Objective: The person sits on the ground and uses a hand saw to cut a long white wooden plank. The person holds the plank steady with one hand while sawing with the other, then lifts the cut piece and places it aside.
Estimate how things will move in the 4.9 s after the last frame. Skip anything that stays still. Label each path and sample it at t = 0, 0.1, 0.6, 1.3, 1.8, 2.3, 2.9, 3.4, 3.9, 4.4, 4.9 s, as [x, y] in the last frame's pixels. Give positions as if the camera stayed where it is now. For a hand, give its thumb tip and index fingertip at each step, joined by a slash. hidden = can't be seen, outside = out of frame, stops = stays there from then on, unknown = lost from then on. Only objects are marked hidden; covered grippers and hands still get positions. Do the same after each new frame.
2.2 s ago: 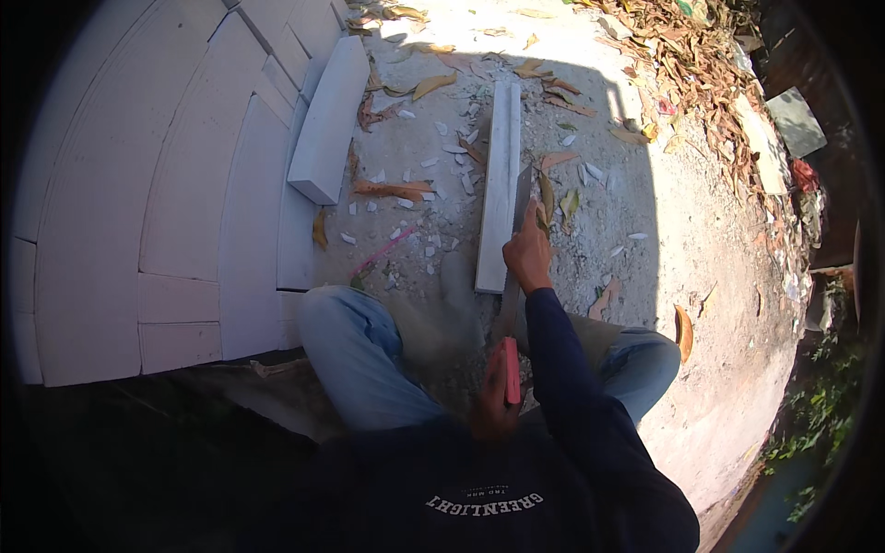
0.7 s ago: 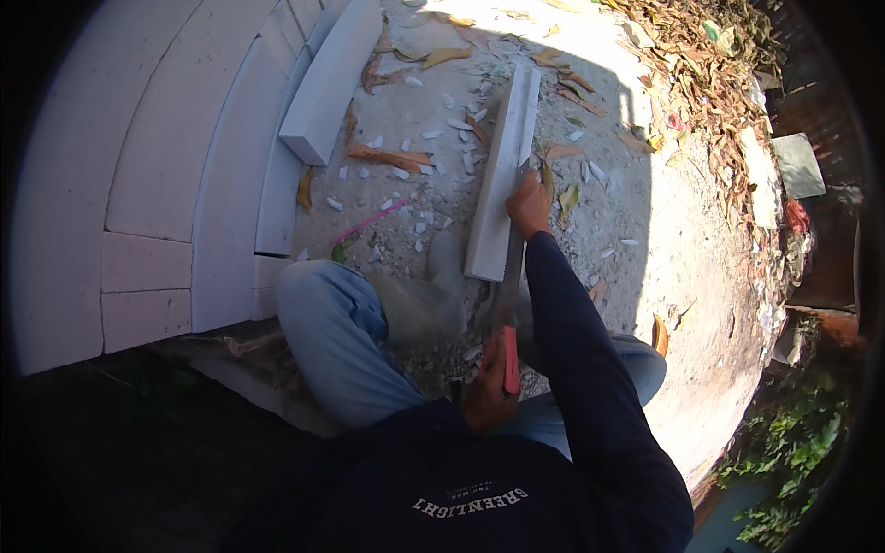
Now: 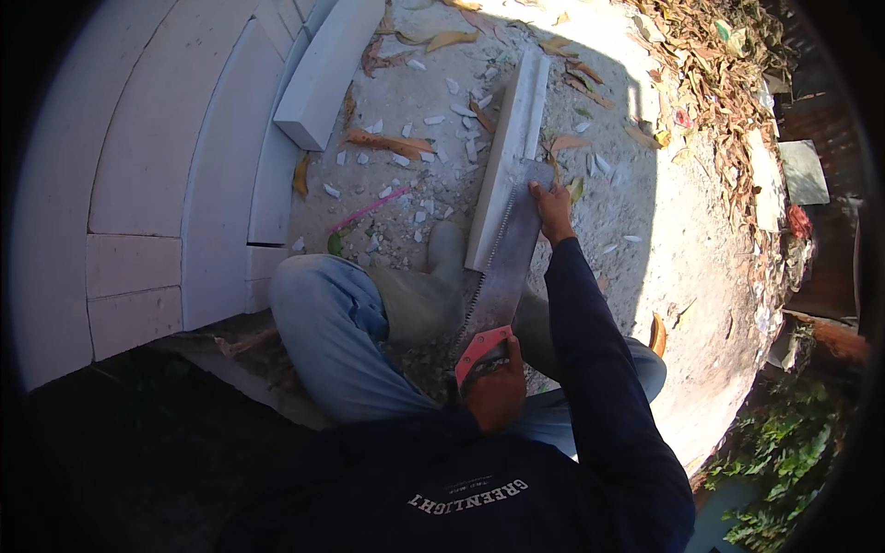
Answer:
hand saw with red handle: [506, 276] [505, 273] [514, 267] [514, 262] [513, 260] [514, 284] [507, 288] [509, 289] [508, 281] [510, 278] [464, 289]
left hand: [510, 387]/[507, 334] [506, 390]/[498, 335] [517, 368]/[502, 323] [515, 360]/[498, 312] [510, 357]/[504, 306] [513, 395]/[496, 348] [503, 404]/[489, 354] [506, 397]/[497, 347] [507, 389]/[492, 342] [500, 391]/[494, 335] [457, 374]/[445, 327]
right hand: [530, 184]/[532, 181] [529, 182]/[533, 178] [524, 168]/[530, 165] [524, 162]/[530, 159] [529, 160]/[534, 158] [532, 184]/[537, 180] [516, 191]/[522, 187] [524, 193]/[529, 194] [526, 182]/[532, 180] [534, 173]/[533, 183] [509, 191]/[500, 207]

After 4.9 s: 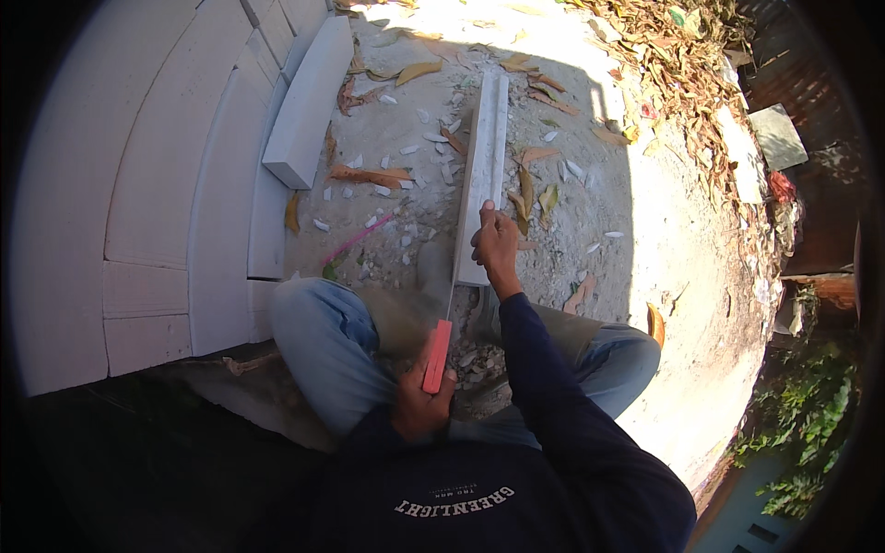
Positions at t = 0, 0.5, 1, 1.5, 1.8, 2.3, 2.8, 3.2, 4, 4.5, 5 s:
hand saw with red handle: [451, 297] [463, 283] [461, 295] [472, 274] [467, 280] [455, 257] [476, 224] [473, 235] [485, 217] [477, 268] [488, 218]
left hand: [451, 374]/[435, 331] [456, 371]/[446, 331] [457, 382]/[446, 341] [476, 364]/[463, 324] [462, 378]/[447, 337] [448, 356]/[433, 313] [471, 324]/[459, 287] [471, 318]/[462, 280] [494, 291]/[482, 248] [481, 355]/[471, 313] [503, 289]/[484, 245]
right hand: [484, 204]/[479, 220] [470, 240]/[479, 228] [465, 246]/[480, 220] [470, 229]/[482, 205] [494, 245]/[497, 249] [487, 280]/[467, 277] [501, 223]/[500, 237] [475, 199]/[497, 180] [482, 174]/[501, 150] [477, 215]/[500, 178] [487, 165]/[501, 138]

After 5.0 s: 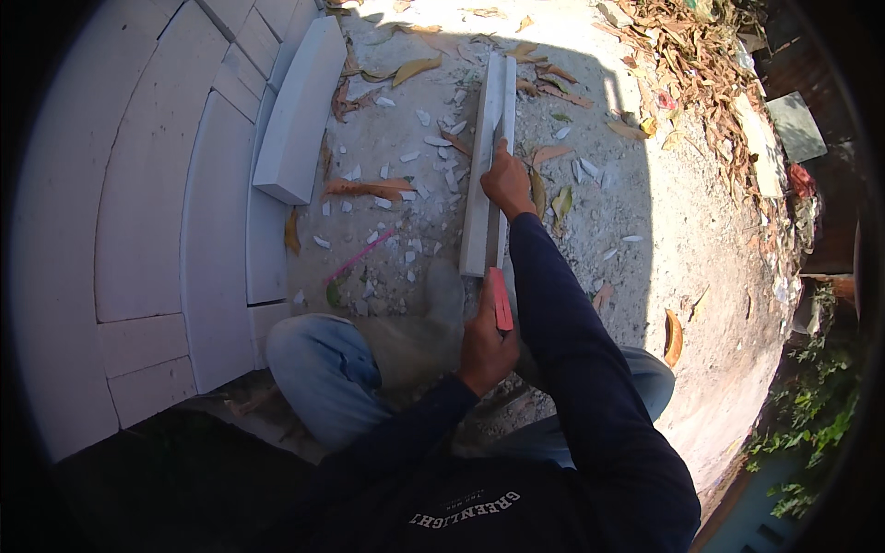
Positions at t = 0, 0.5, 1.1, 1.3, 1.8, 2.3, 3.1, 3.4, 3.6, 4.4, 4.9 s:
hand saw with red handle: [494, 235] [492, 293] [496, 245] [494, 236] [489, 317] [501, 296] [505, 285] [501, 338] [500, 333] [513, 313] [511, 355]
left hand: [510, 319]/[489, 271] [502, 391]/[482, 346] [511, 346]/[490, 299] [509, 319]/[488, 277] [504, 417]/[481, 372] [518, 407]/[495, 359] [523, 382]/[502, 334] [511, 444]/[492, 398] [510, 442]/[487, 401] [534, 422]/[506, 374] [528, 474]/[505, 424]
right hand: [493, 171]/[507, 140] [487, 228]/[499, 187] [497, 179]/[514, 143] [493, 172]/[505, 143] [486, 242]/[504, 201] [508, 218]/[521, 177] [507, 212]/[513, 184] [503, 264]/[516, 225] [506, 258]/[520, 215] [507, 225]/[514, 198] [514, 252]/[525, 213]

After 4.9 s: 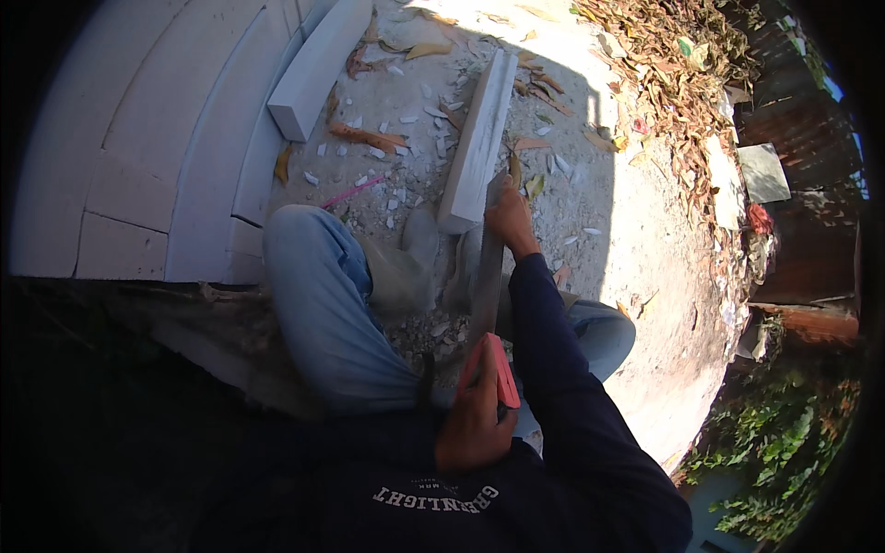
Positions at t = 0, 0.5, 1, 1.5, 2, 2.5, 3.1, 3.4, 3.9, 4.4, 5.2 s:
hand saw with red handle: [488, 286] [492, 237] [485, 302] [487, 250] [482, 229] [474, 297] [481, 236] [490, 237] [480, 246] [473, 299] [485, 221]
left hand: [507, 395]/[488, 333] [514, 324]/[491, 270] [510, 405]/[485, 348] [507, 353]/[483, 292] [505, 313]/[478, 257] [497, 405]/[470, 345] [506, 324]/[481, 267] [511, 323]/[485, 265] [499, 336]/[471, 281] [492, 410]/[468, 345] [508, 297]/[480, 245]
right hand: [494, 207]/[507, 178] [494, 171]/[502, 152] [482, 226]/[491, 202] [493, 170]/[501, 152] [481, 165]/[490, 153] [471, 221]/[479, 204] [482, 164]/[490, 149] [490, 167]/[496, 153] [479, 177]/[486, 164] [477, 212]/[484, 193] [482, 156]/[491, 146]

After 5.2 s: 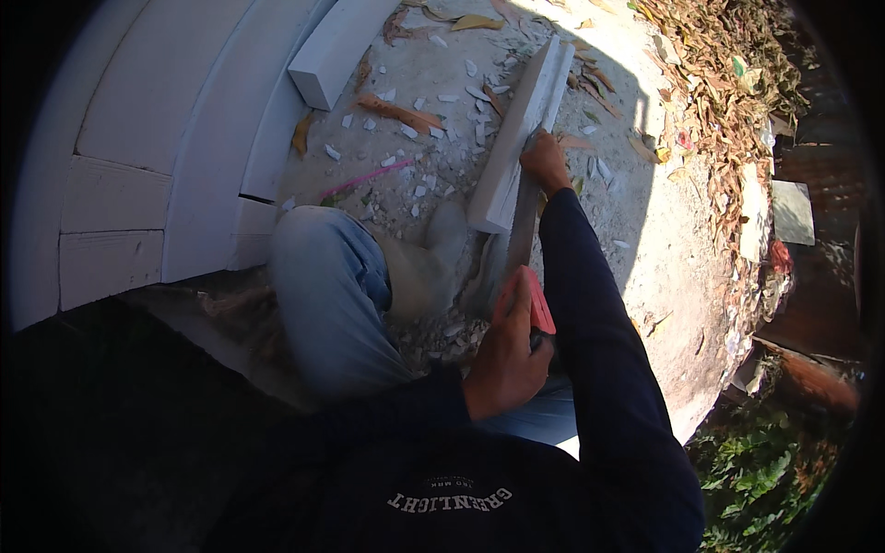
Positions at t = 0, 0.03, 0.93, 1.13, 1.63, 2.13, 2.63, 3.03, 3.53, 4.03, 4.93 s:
hand saw with red handle: [523, 232] [521, 237] [497, 335] [525, 283] [524, 223] [502, 286] [463, 350] [504, 284] [512, 243] [499, 274] [515, 244]
left hand: [540, 332]/[520, 271] [537, 341]/[517, 279] [505, 470]/[495, 401] [532, 416]/[524, 349] [541, 322]/[528, 260] [505, 399]/[490, 333] [468, 470]/[458, 403] [502, 400]/[496, 334] [515, 348]/[502, 285] [488, 390]/[484, 333] [506, 352]/[503, 295]
right hand: [525, 152]/[535, 141] [523, 156]/[534, 145] [503, 234]/[512, 224] [547, 171]/[555, 157] [534, 142]/[542, 131] [513, 191]/[526, 176] [477, 256]/[487, 246] [525, 188]/[534, 172] [529, 155]/[542, 137] [519, 193]/[543, 162] [534, 173]/[550, 145]

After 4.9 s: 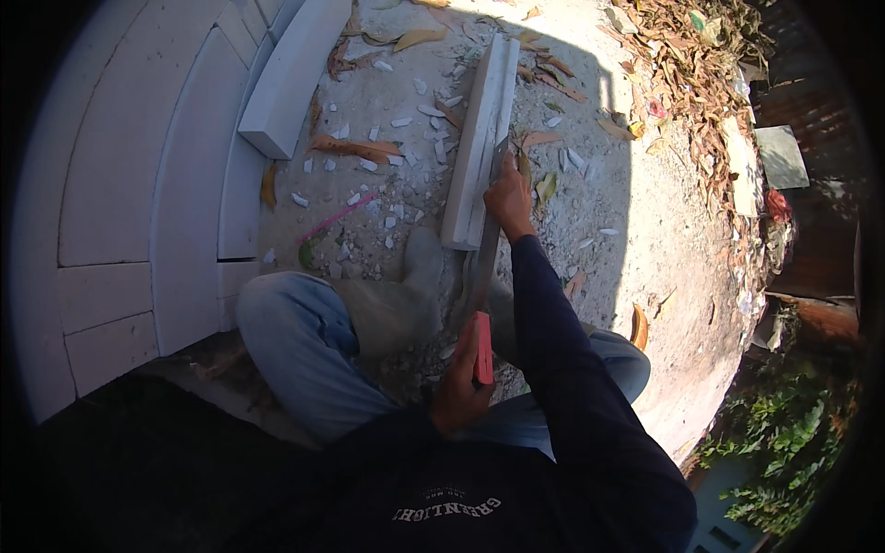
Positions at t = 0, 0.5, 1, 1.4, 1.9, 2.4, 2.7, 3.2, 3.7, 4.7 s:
hand saw with red handle: [487, 263] [495, 241] [491, 241] [489, 237] [494, 242] [502, 240] [498, 239] [496, 239] [504, 246] [432, 185]
left hand: [492, 374]/[478, 319] [501, 357]/[488, 302] [501, 352]/[484, 297] [501, 340]/[486, 288] [513, 343]/[499, 293] [518, 347]/[505, 294] [508, 354]/[495, 290] [514, 352]/[494, 297] [518, 359]/[500, 301] [442, 306]/[416, 250]
right hand: [498, 184]/[510, 151] [508, 166]/[522, 131] [500, 162]/[517, 130] [499, 161]/[510, 131] [499, 144]/[505, 139] [505, 141]/[511, 142] [505, 142]/[509, 141] [505, 141]/[512, 142] [504, 146]/[515, 147] [507, 124]/[507, 114]

